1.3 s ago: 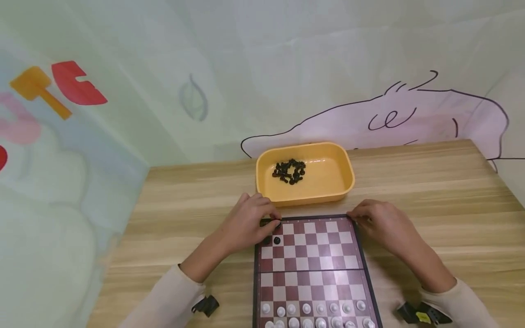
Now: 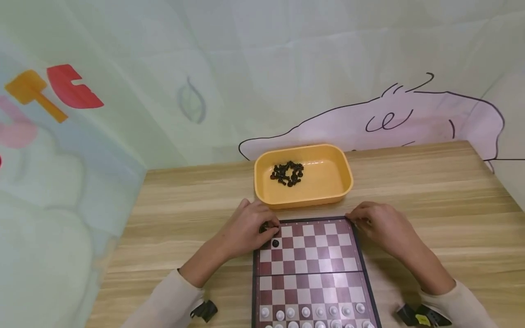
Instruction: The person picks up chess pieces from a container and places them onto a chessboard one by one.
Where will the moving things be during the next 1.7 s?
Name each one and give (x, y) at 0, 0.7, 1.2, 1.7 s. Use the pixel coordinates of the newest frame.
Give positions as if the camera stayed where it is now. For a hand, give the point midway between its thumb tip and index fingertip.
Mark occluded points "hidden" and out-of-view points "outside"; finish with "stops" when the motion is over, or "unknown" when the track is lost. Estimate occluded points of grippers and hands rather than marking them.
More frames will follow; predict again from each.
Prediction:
left hand: (269, 227) (268, 225) (266, 208) (265, 191)

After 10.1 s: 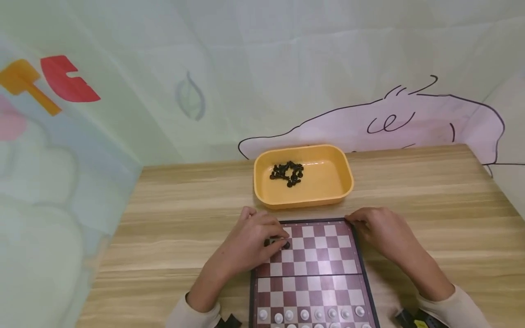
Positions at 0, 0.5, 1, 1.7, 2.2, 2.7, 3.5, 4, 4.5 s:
left hand: (276, 240) (267, 227) (260, 209) (269, 180) (279, 169) (283, 172) stops

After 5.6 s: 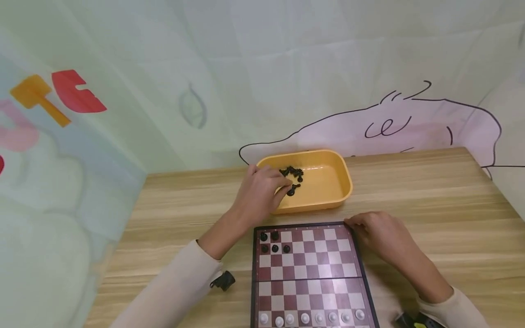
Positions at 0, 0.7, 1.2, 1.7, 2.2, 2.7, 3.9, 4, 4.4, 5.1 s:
black chess piece: (290, 191) (286, 221) (286, 232) stops
left hand: (281, 186) (278, 214) (279, 224) (278, 230) (280, 230) (281, 231) (269, 200) (267, 198) (264, 188) (270, 179)

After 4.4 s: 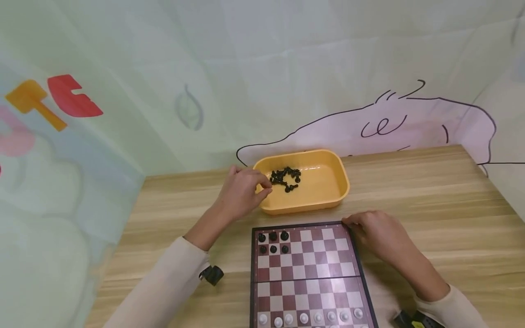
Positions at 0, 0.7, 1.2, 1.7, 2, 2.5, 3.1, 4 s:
tall black chess piece: hidden hidden hidden hidden hidden (278, 179) (278, 184) (283, 194)
left hand: (261, 189) (268, 180) (275, 181) (276, 185) (277, 185) (272, 181) (267, 183) (272, 189)

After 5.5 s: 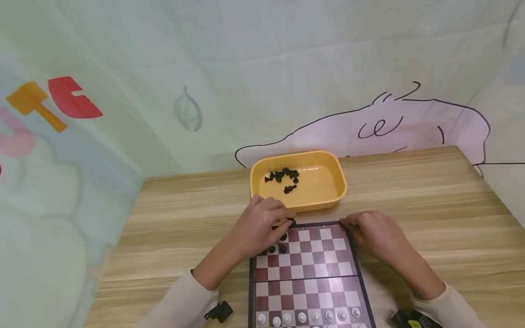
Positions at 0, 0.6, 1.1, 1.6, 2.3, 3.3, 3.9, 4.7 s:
tall black chess piece: (291, 222) (292, 234) stops
left hand: (283, 221) (285, 230) (285, 232) (285, 232) (284, 219) (275, 187) stops

